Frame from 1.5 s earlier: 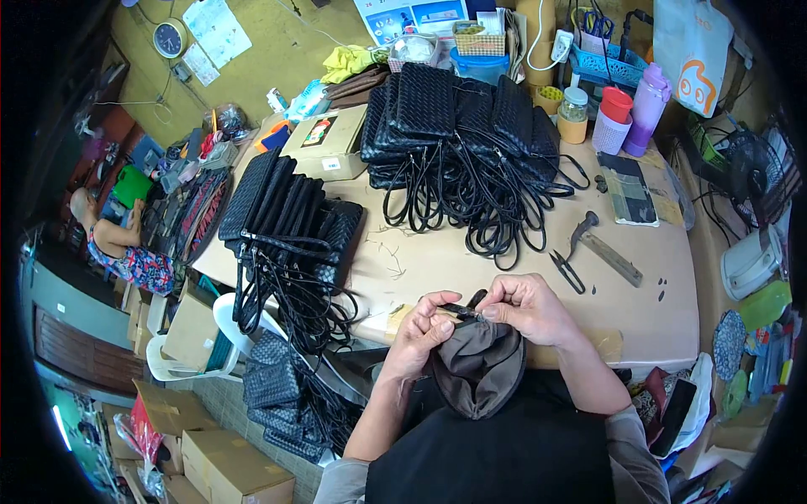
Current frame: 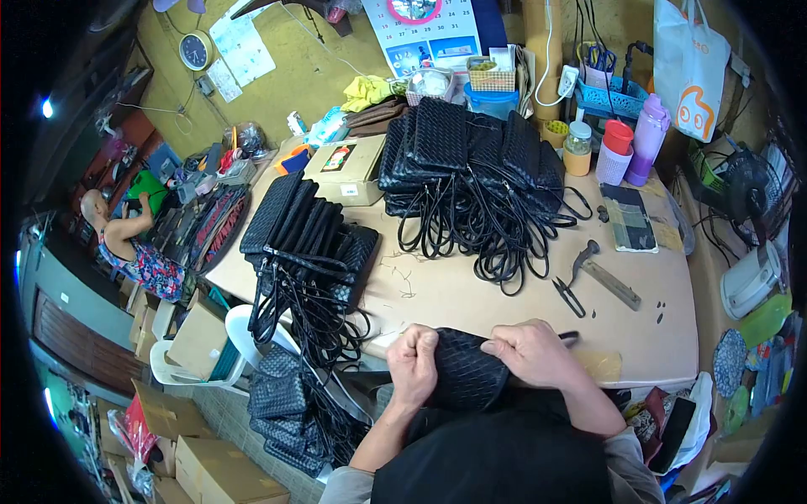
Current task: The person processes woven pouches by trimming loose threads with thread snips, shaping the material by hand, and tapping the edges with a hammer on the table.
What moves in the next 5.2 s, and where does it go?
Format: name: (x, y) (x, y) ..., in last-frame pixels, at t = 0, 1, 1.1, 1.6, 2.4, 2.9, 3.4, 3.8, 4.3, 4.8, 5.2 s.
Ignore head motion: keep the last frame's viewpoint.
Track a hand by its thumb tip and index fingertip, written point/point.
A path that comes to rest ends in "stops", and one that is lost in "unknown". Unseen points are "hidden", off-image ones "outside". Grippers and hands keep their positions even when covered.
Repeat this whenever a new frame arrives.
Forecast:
black woven pouch with wrist strap: (464, 369) (454, 327) (452, 326) (458, 350) (502, 340) (498, 339) (497, 332) (493, 328) (516, 337) (491, 333) (513, 344)
left hand: (432, 330)/(433, 344) (399, 340)/(396, 336) (401, 335)/(397, 332) (398, 332)/(401, 336) (516, 372)/(506, 303) (493, 357)/(500, 311) (453, 329)/(444, 307) (443, 326)/(445, 310) (492, 343)/(482, 334) (459, 338)/(460, 329) (444, 361)/(455, 343)
right hand: (482, 344)/(503, 349) (502, 327)/(507, 295) (502, 330)/(501, 308) (511, 340)/(521, 331) (510, 319)/(508, 314) (547, 282)/(542, 296) (561, 342)/(553, 322) (545, 310)/(544, 311) (479, 359)/(495, 324) (540, 298)/(537, 300) (607, 354)/(601, 350)

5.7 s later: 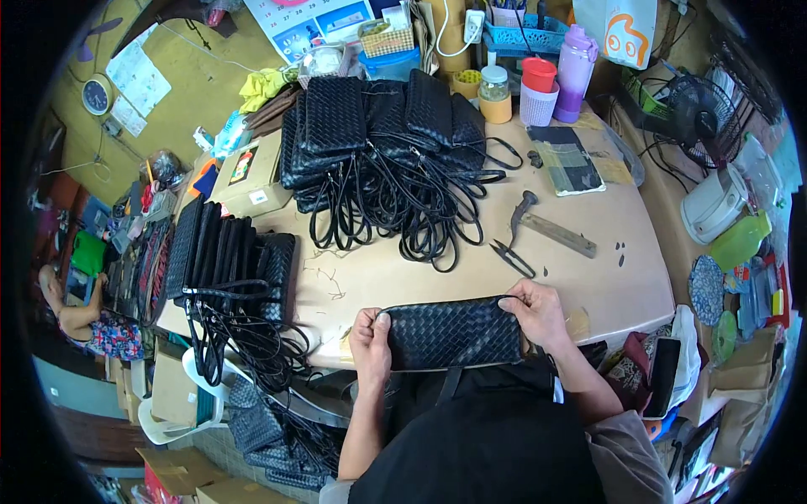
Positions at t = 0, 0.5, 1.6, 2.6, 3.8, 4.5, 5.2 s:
black woven pouch with wrist strap: (453, 333) (445, 323) (438, 323) (438, 323) (438, 324) (448, 339) (437, 342)
hammer with wooden handle: (551, 229) (551, 229) (532, 277) (514, 293) (500, 299) (538, 227) (538, 227)
left hand: (385, 313)/(386, 318) (456, 326)/(448, 288) (485, 363)/(499, 325) (487, 369)/(486, 321) (476, 366)/(476, 319) (413, 316)/(400, 310) (390, 391)/(378, 369)
right hand: (500, 301)/(505, 303) (457, 347)/(474, 294) (539, 299)/(541, 267) (530, 312)/(512, 283) (515, 312)/(503, 281) (467, 312)/(466, 294) (525, 342)/(525, 329)

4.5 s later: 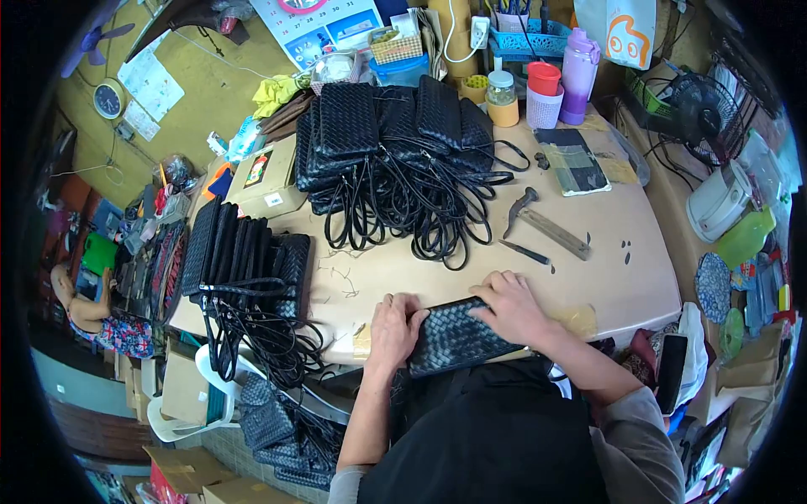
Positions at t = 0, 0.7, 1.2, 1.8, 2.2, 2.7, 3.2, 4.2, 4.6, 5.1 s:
black woven pouch with wrist strap: (459, 335) (448, 336) (441, 370) (435, 362) (412, 286) (173, 241) (195, 247) stops
black woven pouch with wrist strap: (348, 118) (348, 118) (348, 118) (348, 118) (348, 118) (348, 118) (348, 118) (384, 219) (437, 327) (442, 335)
black thread snips: (526, 252) (526, 252) (526, 252) (526, 252) (526, 252) (526, 252) (512, 253) (574, 250) (488, 289) (482, 288)
left hand: (424, 312)/(412, 307) (402, 385)/(390, 362) (430, 352)/(407, 352) (367, 339)/(370, 337) (387, 336)/(371, 311) (161, 267)/(154, 251) (193, 269)/(180, 256) (349, 135)/(346, 121) (445, 281)/(451, 273) (463, 287)/(455, 267)
right hand: (477, 309)/(476, 290) (533, 336)/(532, 324) (434, 362)/(429, 338) (487, 354)/(506, 343) (436, 372)/(441, 355) (471, 334)/(469, 326) (518, 263)/(517, 246) (540, 224)/(535, 229) (471, 298)/(465, 283) (474, 294)/(470, 282)

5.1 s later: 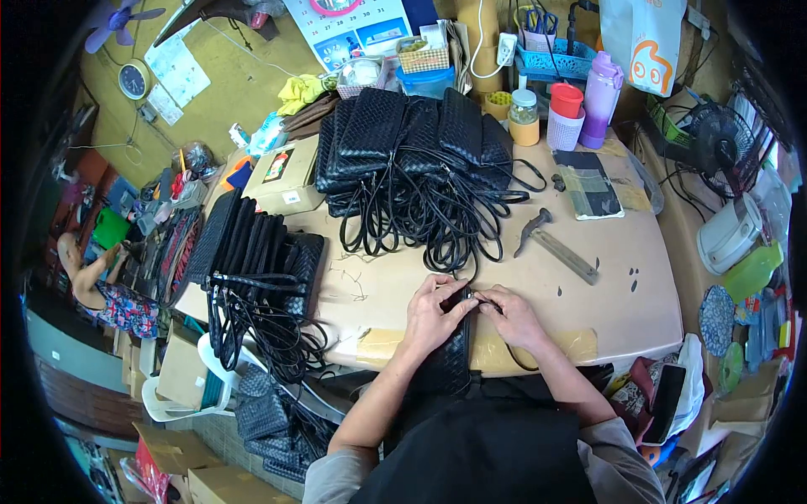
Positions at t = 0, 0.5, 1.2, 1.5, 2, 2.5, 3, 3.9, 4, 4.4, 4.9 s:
black woven pouch with wrist strap: (445, 346) (447, 342) (411, 348) (421, 345) (426, 339) (442, 341) (442, 341) (442, 348) (442, 349) (446, 349) (449, 344)
black thread snips: (489, 304) (493, 306) (474, 320) (464, 327) (460, 315) (495, 291) (457, 299) (453, 314) (450, 306) (456, 319) (500, 276)
left hand: (471, 302)/(465, 281) (455, 308)/(441, 298) (394, 290)/(404, 296) (419, 335)/(430, 294) (416, 321)/(429, 295) (417, 306)/(423, 286) (406, 318)/(405, 281) (422, 314)/(423, 298) (420, 312)/(425, 298) (425, 319)/(426, 299) (423, 323)/(426, 300)
right hand: (481, 309)/(477, 297) (482, 307)/(478, 295) (450, 390)/(442, 385) (434, 340)/(440, 300) (427, 323)/(436, 297) (466, 281)/(472, 290) (467, 309)/(457, 294) (463, 319)/(457, 309) (457, 310)/(457, 302) (455, 318)/(455, 311) (473, 283)/(479, 290)

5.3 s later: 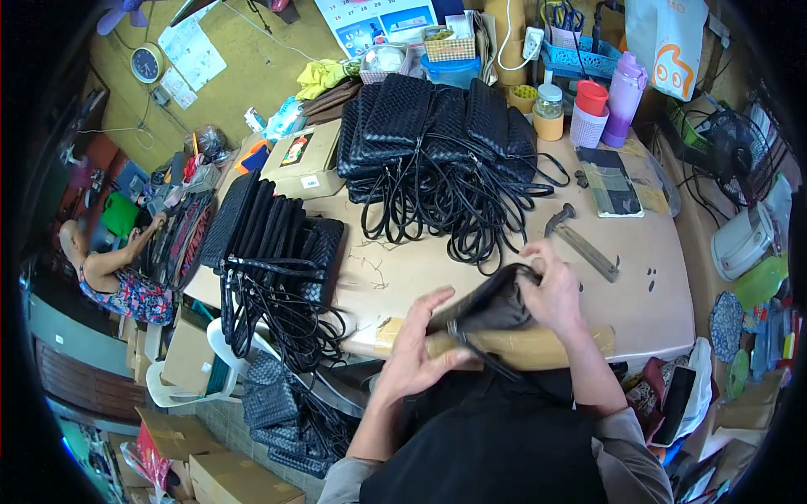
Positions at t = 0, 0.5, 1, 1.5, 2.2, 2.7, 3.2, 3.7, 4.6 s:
black woven pouch with wrist strap: (485, 306) (463, 321) (468, 316) (487, 355) (489, 354) (486, 344) (484, 339) (486, 336) (478, 298)
black thread snips: (520, 302) (508, 343) (481, 368) (474, 310) (488, 312) (500, 296) (463, 310) (462, 313) (530, 295)
left hand: (464, 348)/(449, 294) (463, 330)/(422, 290) (418, 320)/(410, 293) (455, 323)/(452, 305) (452, 323)/(446, 302) (446, 320)/(442, 322) (439, 314)/(444, 314) (451, 322)/(448, 322) (486, 378)/(484, 369)
right hand: (522, 280)/(528, 258) (504, 354)/(507, 337) (483, 367)/(478, 358) (479, 313)/(480, 302) (478, 310)/(485, 302) (475, 307)/(483, 288) (469, 321)/(473, 300) (473, 320)/(477, 306) (487, 317)/(494, 277)

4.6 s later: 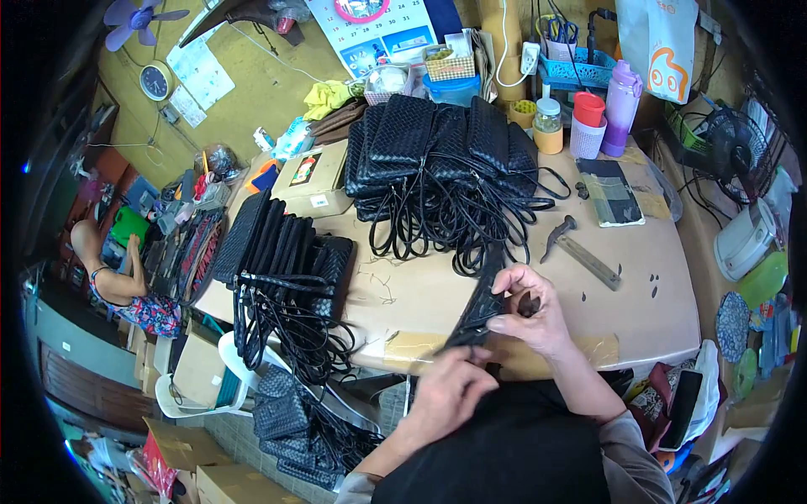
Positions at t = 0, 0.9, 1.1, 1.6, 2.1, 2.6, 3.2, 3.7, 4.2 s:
black woven pouch with wrist strap: (479, 309) (432, 350) (428, 347) (431, 349) (431, 349) (427, 348) (429, 350) (432, 353) (487, 365)
black thread snips: (528, 305) (512, 311) (506, 328) (474, 324) (485, 331) (510, 311) (486, 331) (488, 328) (502, 325)
left hand: (490, 386)/(487, 377) (466, 334)/(462, 307) (480, 329)/(478, 314) (454, 327)/(458, 314) (470, 335)/(468, 332) (470, 319)/(468, 321) (466, 319)/(461, 326) (450, 355)/(464, 311) (470, 316)/(474, 293)
right hand: (488, 327)/(493, 289) (518, 317)/(511, 294) (499, 333)/(503, 319) (473, 333)/(482, 319) (477, 339)/(489, 332) (498, 323)/(508, 298) (484, 339)/(490, 327) (493, 338)/(493, 325) (492, 327)/(505, 301)

